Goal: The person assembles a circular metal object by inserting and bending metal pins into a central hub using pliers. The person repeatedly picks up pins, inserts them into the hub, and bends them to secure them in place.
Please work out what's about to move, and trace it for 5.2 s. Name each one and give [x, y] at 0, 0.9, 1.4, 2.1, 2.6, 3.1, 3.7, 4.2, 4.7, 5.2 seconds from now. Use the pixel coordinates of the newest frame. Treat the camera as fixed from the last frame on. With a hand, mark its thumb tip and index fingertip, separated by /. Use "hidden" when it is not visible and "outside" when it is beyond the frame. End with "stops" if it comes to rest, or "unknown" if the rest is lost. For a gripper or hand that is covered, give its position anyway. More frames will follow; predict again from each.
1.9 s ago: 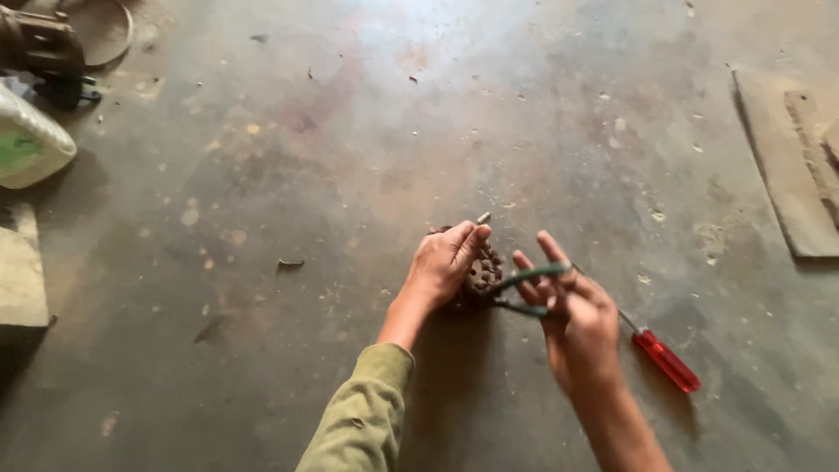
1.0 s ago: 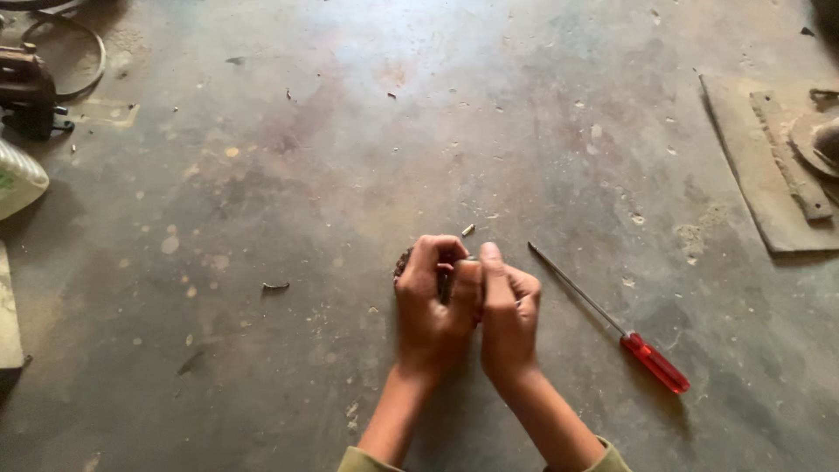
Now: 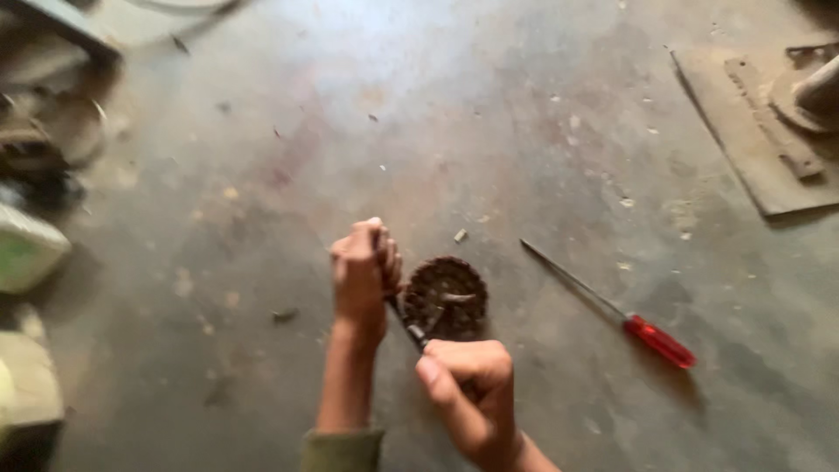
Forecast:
green-handled cutting pliers: [412, 329] hidden hidden [510, 435] [498, 320] [492, 314] [479, 311] [465, 292] [465, 308] [456, 309]
left hand: [363, 230]/[368, 272] [492, 464]/outside outside [466, 334]/[457, 337] [513, 246]/[498, 233] [512, 231]/[499, 226] [491, 235]/[478, 226] [469, 258]/[471, 244] [447, 292]/[418, 244] [503, 373]/[421, 255]
right hand: [436, 383]/[448, 391] outside outside [564, 466]/[569, 452] [530, 343]/[556, 343] [516, 331]/[552, 339] [513, 333]/[519, 325] [471, 268]/[472, 255] [446, 270]/[436, 249] [435, 253]/[438, 252]

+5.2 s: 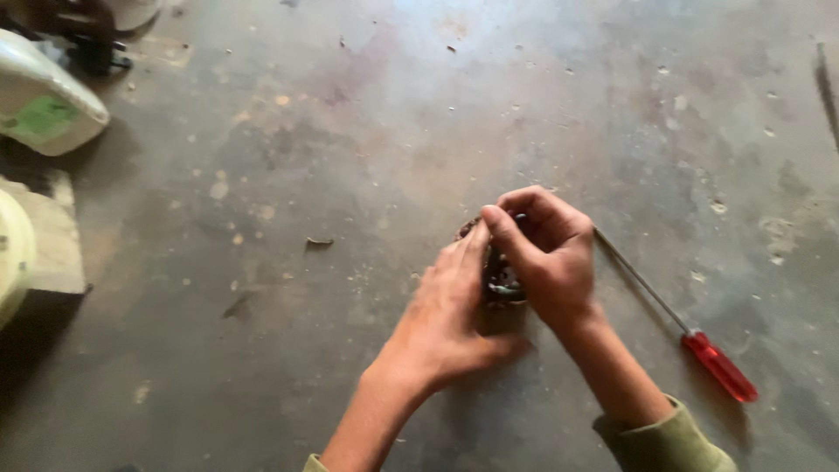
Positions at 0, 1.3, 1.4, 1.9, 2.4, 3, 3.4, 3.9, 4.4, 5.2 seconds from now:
green-handled cutting pliers: [499, 278] hidden hidden hidden [487, 269] [532, 274] [542, 288] [554, 305] [564, 319] [525, 353]
left hand: [532, 354]/[474, 212] [565, 249]/[502, 183] [560, 235]/[502, 184] [564, 234]/[468, 149] [469, 183]/[468, 155] [512, 234]/[514, 237] [509, 232]/[510, 230] [497, 226]/[497, 221] [514, 235]/[514, 229] [518, 222]/[521, 204]
right hand: [491, 212]/[493, 212] [497, 158]/[483, 196] [496, 152]/[472, 189] [485, 156]/[474, 186] [483, 185]/[474, 229] [588, 194]/[577, 233] [548, 321]/[537, 342] [442, 404]/[440, 401] [676, 296]/[661, 339] [524, 358]/[518, 372]

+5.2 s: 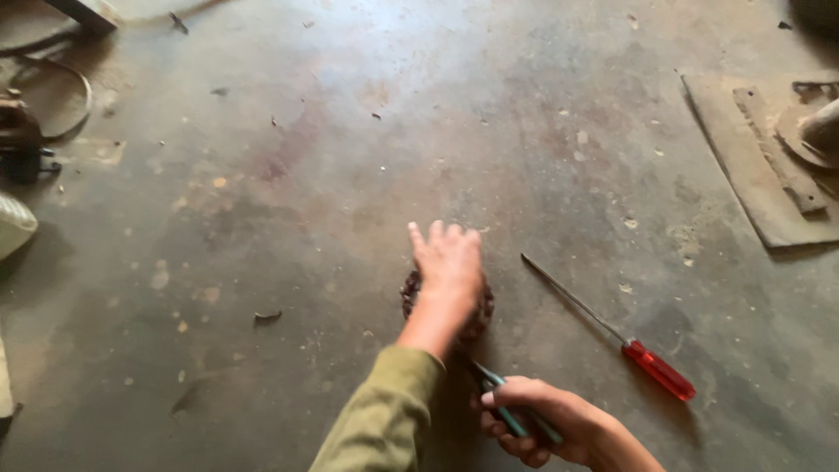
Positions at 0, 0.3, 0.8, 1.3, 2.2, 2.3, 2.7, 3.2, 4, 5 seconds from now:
round motor stator with copper windings and shaft: [447, 303] [455, 292] [458, 289] [454, 292] [457, 293] [458, 293] [459, 292] [461, 299] [450, 305] [444, 317]
green-handled cutting pliers: [496, 389] [490, 373] [509, 367] [501, 377] [517, 374] [516, 372] [515, 380] [487, 452] [544, 439] [542, 445]
left hand: [469, 260]/[469, 243] [452, 236]/[453, 238] [483, 235]/[491, 240] [466, 235]/[472, 237] [470, 237]/[476, 241] [469, 236]/[476, 242] [471, 235]/[477, 242] [478, 235]/[468, 216] [459, 289]/[455, 269] [457, 318]/[467, 300]
right hand: [495, 395]/[492, 410] [490, 410]/[502, 389] [516, 396]/[522, 394] [484, 409]/[480, 405] [546, 416]/[531, 379] [550, 415]/[543, 376] [534, 441]/[494, 426] [547, 455]/[504, 436] [579, 469]/[530, 458] outside/[533, 471]

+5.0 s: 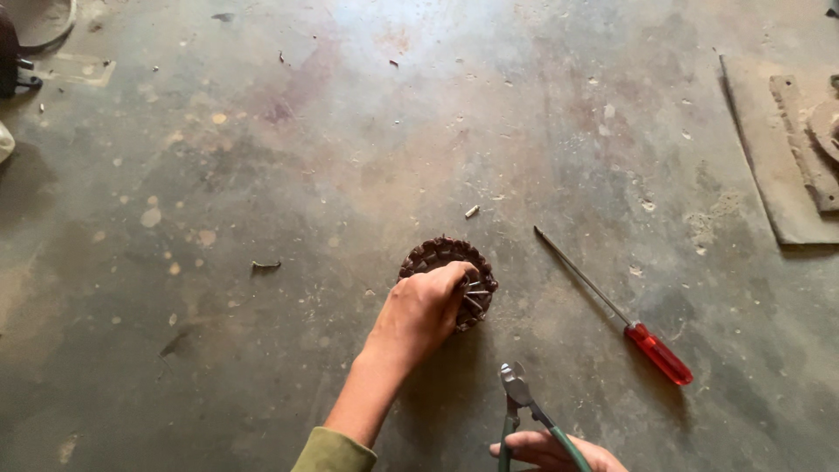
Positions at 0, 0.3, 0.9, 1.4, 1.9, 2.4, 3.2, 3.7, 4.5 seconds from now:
green-handled cutting pliers: [527, 414] [530, 416] [486, 410] [475, 388] [477, 384] [487, 379] [465, 379] [473, 391] [465, 387]
left hand: [459, 285]/[471, 268] [457, 310]/[469, 281] [499, 464]/[485, 443] [436, 370]/[427, 365] [509, 313]/[485, 311] [509, 303]/[493, 306] outside/[466, 374] [474, 397]/[458, 418] [493, 444]/[464, 442]
right hand: [564, 459]/[515, 438] [578, 453]/[518, 439] [533, 471]/[520, 460] [486, 454]/[485, 444] [493, 417]/[474, 434] [498, 402]/[479, 415] [484, 360]/[448, 416] [486, 374]/[462, 406] [446, 413]/[451, 432]

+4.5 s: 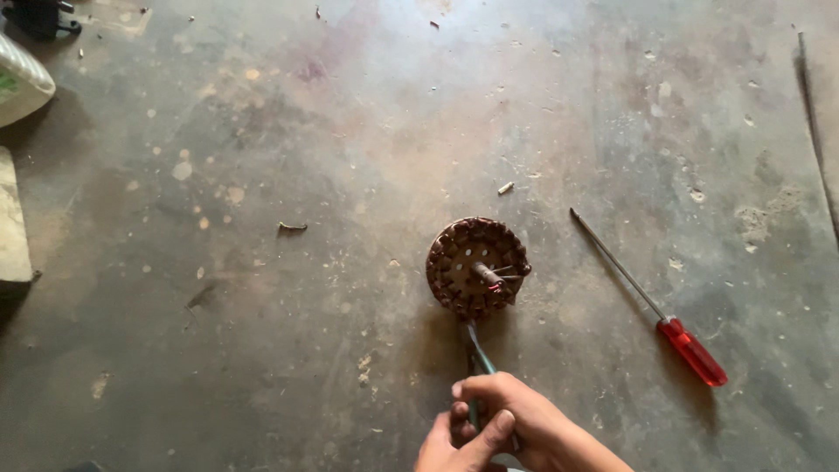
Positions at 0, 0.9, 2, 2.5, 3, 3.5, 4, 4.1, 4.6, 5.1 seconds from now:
green-handled cutting pliers: [478, 366] [492, 370] [541, 362] [594, 423] [588, 396] [498, 301] [482, 291] [478, 291] [473, 311] [482, 329]
left hand: [503, 424]/[473, 419] [456, 401]/[478, 406] [543, 446]/[559, 453] [543, 459]/[548, 457] [517, 446]/[511, 428] [488, 393]/[467, 390] [470, 339]/[451, 364] [464, 339]/[446, 364] [468, 376]/[452, 373] [499, 358]/[467, 348]
right hand: [458, 389]/[462, 408] [493, 394]/[497, 388] [587, 336]/[604, 282] [591, 314]/[565, 314] [595, 334]/[571, 346] [513, 254]/[509, 235] [470, 254]/[475, 241] [468, 258]/[475, 245] [465, 275]/[464, 253] [506, 306]/[469, 274]

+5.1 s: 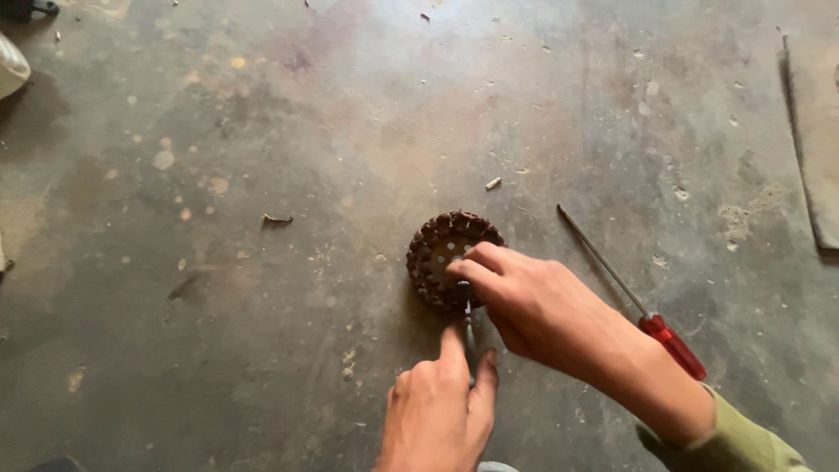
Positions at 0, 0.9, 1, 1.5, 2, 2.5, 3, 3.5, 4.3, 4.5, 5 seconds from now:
round motor stator with copper windings and shaft: [455, 261] [463, 255] [460, 255] [463, 246] [459, 247] [459, 248] [463, 247] [464, 245] [467, 244] [467, 244] [454, 243]
green-handled cutting pliers: [468, 324] [508, 263] [508, 265] [524, 261] [455, 337] [532, 292] [604, 370] [597, 349] [524, 248] [527, 251] [530, 244]
left hand: [485, 352]/[453, 342] [459, 265]/[454, 223] [466, 257]/[469, 226] [466, 217]/[460, 206] [460, 218]/[455, 200] [456, 221]/[455, 206] [461, 220]/[456, 204] [470, 225]/[463, 206] [485, 227]/[483, 204] [490, 228]/[488, 205] [477, 218]/[476, 200]
right hand: [492, 301]/[456, 269] [523, 220]/[503, 221] [514, 220]/[497, 230] [572, 204]/[556, 226] [425, 397]/[418, 383] [565, 250]/[566, 268] [620, 349]/[616, 332] [613, 343]/[593, 312] [561, 261]/[507, 206] [565, 264]/[508, 231] [594, 193]/[543, 191]

